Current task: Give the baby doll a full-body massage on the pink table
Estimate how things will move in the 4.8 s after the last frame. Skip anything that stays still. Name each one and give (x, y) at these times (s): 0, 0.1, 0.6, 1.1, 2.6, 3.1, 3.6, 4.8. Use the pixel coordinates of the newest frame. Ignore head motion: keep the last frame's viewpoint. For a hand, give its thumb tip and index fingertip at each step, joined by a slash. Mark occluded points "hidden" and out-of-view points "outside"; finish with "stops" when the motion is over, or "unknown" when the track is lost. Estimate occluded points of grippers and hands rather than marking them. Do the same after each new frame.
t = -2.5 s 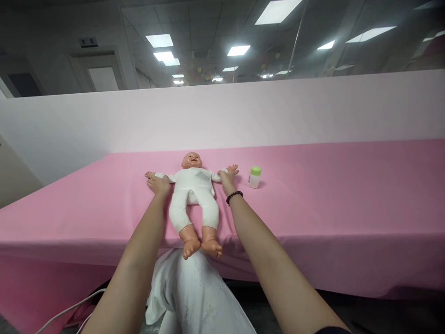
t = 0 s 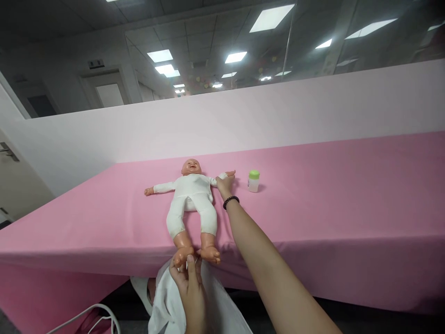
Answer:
left hand: (186, 255)/(180, 253) (178, 255)/(175, 253) (160, 221)/(156, 216) (164, 208)/(162, 204) (141, 207)/(143, 205) unknown
right hand: (218, 180)/(229, 173) (218, 180)/(229, 173) (215, 176)/(226, 162) (205, 181)/(197, 172) unknown

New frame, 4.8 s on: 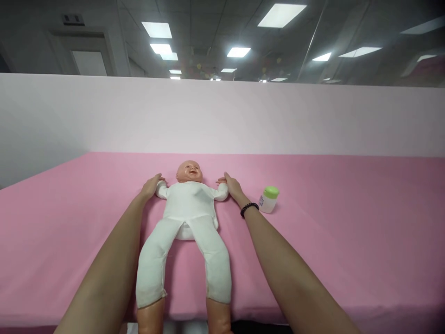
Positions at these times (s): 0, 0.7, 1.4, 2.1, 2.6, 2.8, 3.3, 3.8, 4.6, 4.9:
right hand: (225, 172)/(219, 180) (228, 173)/(228, 167) (231, 232)/(223, 235) (223, 186)/(224, 187) (231, 178)/(230, 175) (235, 185)/(231, 179) (236, 232)/(225, 231) (230, 177)/(230, 171) (224, 181)/(219, 188) (229, 176)/(232, 170)

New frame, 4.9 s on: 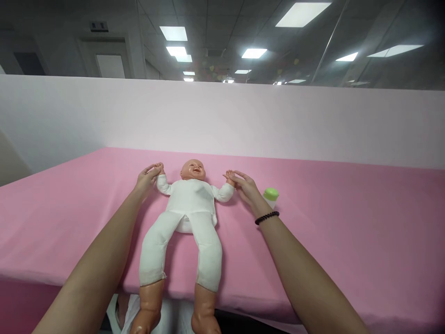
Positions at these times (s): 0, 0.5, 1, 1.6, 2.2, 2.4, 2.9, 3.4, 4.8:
left hand: (160, 169)/(156, 165) (155, 207)/(166, 203) (157, 200)/(163, 191) (162, 173)/(164, 172) (167, 179)/(165, 175) (163, 172)/(153, 164) (157, 203)/(165, 196) (155, 208)/(167, 208) (165, 174)/(159, 165)
right hand: (230, 176)/(234, 171) (236, 222)/(224, 217) (233, 212)/(224, 205) (227, 176)/(226, 178) (225, 186)/(221, 189) (226, 179)/(230, 174) (225, 212)/(217, 209) (233, 223)/(218, 221) (227, 181)/(232, 174)

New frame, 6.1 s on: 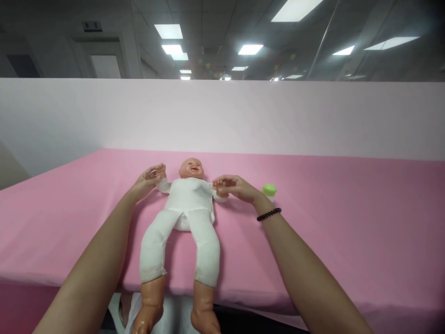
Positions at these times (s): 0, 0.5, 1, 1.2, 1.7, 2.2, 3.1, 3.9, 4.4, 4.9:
left hand: (162, 180)/(161, 169) (167, 177)/(169, 176) (168, 180)/(167, 178) (164, 179)/(162, 172) (149, 176)/(136, 172) (151, 177)/(139, 173) unknown
right hand: (221, 191)/(214, 184) (224, 174)/(220, 179) unknown

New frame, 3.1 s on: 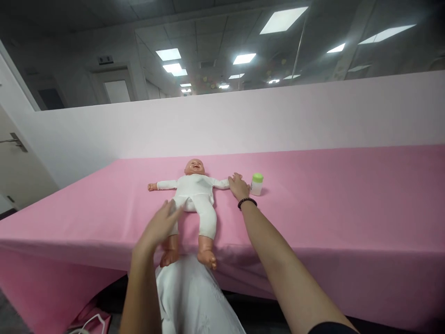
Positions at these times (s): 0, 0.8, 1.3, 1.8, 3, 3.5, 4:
right hand: (230, 178)/(232, 174) (217, 171)/(219, 164) (211, 170)/(213, 161) (230, 169)/(241, 165) (214, 171)/(220, 162) (217, 171)/(223, 164) (230, 171)/(235, 168)

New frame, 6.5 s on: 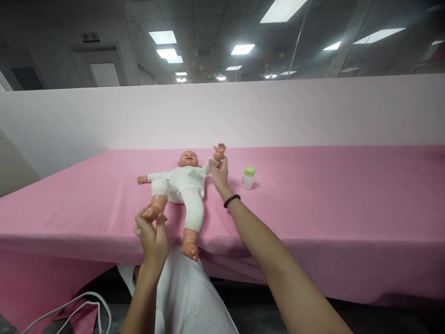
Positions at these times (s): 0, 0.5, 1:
left hand: (157, 219)/(147, 213) (161, 207)/(154, 202) (150, 229)/(141, 225)
right hand: (210, 161)/(216, 156) (204, 165)/(210, 157) (220, 162)/(225, 159)

